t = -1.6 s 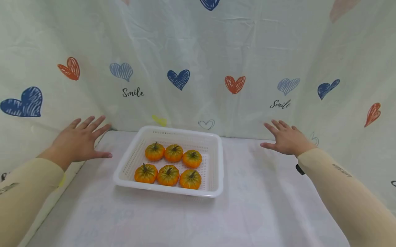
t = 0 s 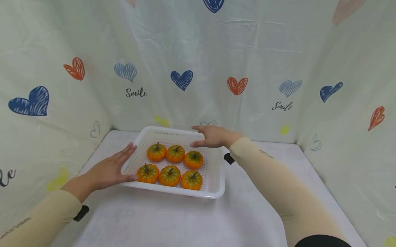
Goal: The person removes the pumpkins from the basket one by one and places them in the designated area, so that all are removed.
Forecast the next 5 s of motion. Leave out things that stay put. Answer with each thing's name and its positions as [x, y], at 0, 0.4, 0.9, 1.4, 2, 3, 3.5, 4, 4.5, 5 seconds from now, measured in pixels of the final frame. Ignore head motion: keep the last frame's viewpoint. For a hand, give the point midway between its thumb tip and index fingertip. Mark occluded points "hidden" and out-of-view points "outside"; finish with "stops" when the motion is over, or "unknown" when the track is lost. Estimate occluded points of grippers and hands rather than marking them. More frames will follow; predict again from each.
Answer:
small orange pumpkin: [176, 154] [176, 154] [176, 154] [175, 155] [175, 156] [191, 139] [235, 133] [240, 143] [234, 152] [233, 152]
right hand: [189, 137] [181, 144] [176, 149] [172, 155] [171, 156] [190, 139] [234, 132] [238, 143] [234, 151] [232, 152]

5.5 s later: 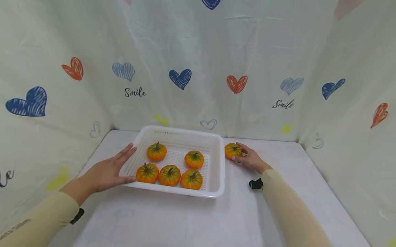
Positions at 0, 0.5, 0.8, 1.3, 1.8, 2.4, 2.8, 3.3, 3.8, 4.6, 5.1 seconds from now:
small orange pumpkin: [194, 160] [194, 160] [194, 160] [194, 160] [194, 160] [194, 160] [189, 160] [181, 160] stops
right hand: [233, 151] [233, 151] [234, 152] [244, 148] [210, 123] [190, 151] [186, 153] [178, 157] [176, 159] stops

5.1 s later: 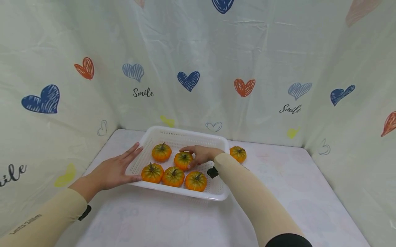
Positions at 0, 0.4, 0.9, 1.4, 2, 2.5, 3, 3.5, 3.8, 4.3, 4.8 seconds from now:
small orange pumpkin: [184, 161] [183, 161] [183, 162] [183, 161] [185, 160] [186, 154] [194, 143] [224, 132] [244, 136] [257, 144] [259, 154]
right hand: [180, 162] [180, 161] [180, 162] [179, 161] [181, 160] [183, 154] [191, 143] [222, 133] [243, 136] [256, 144] [257, 154]

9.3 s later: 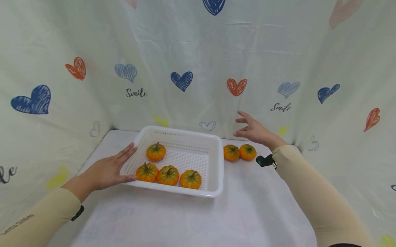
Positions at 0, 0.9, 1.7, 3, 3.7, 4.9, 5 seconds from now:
small orange pumpkin: [156, 152] [156, 152] [155, 153] [154, 156] [163, 148] [179, 142] [182, 142]
right hand: [235, 123] [167, 139] [155, 150] [150, 156] [159, 149] [176, 142] [179, 141]

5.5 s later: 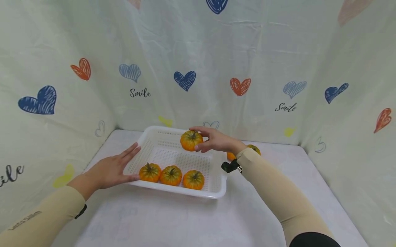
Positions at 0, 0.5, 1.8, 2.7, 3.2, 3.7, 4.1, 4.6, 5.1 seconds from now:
small orange pumpkin: [192, 141] [205, 134] [253, 144] [272, 152] [270, 155] stops
right hand: [190, 140] [203, 133] [252, 144] [273, 151] [271, 154] stops

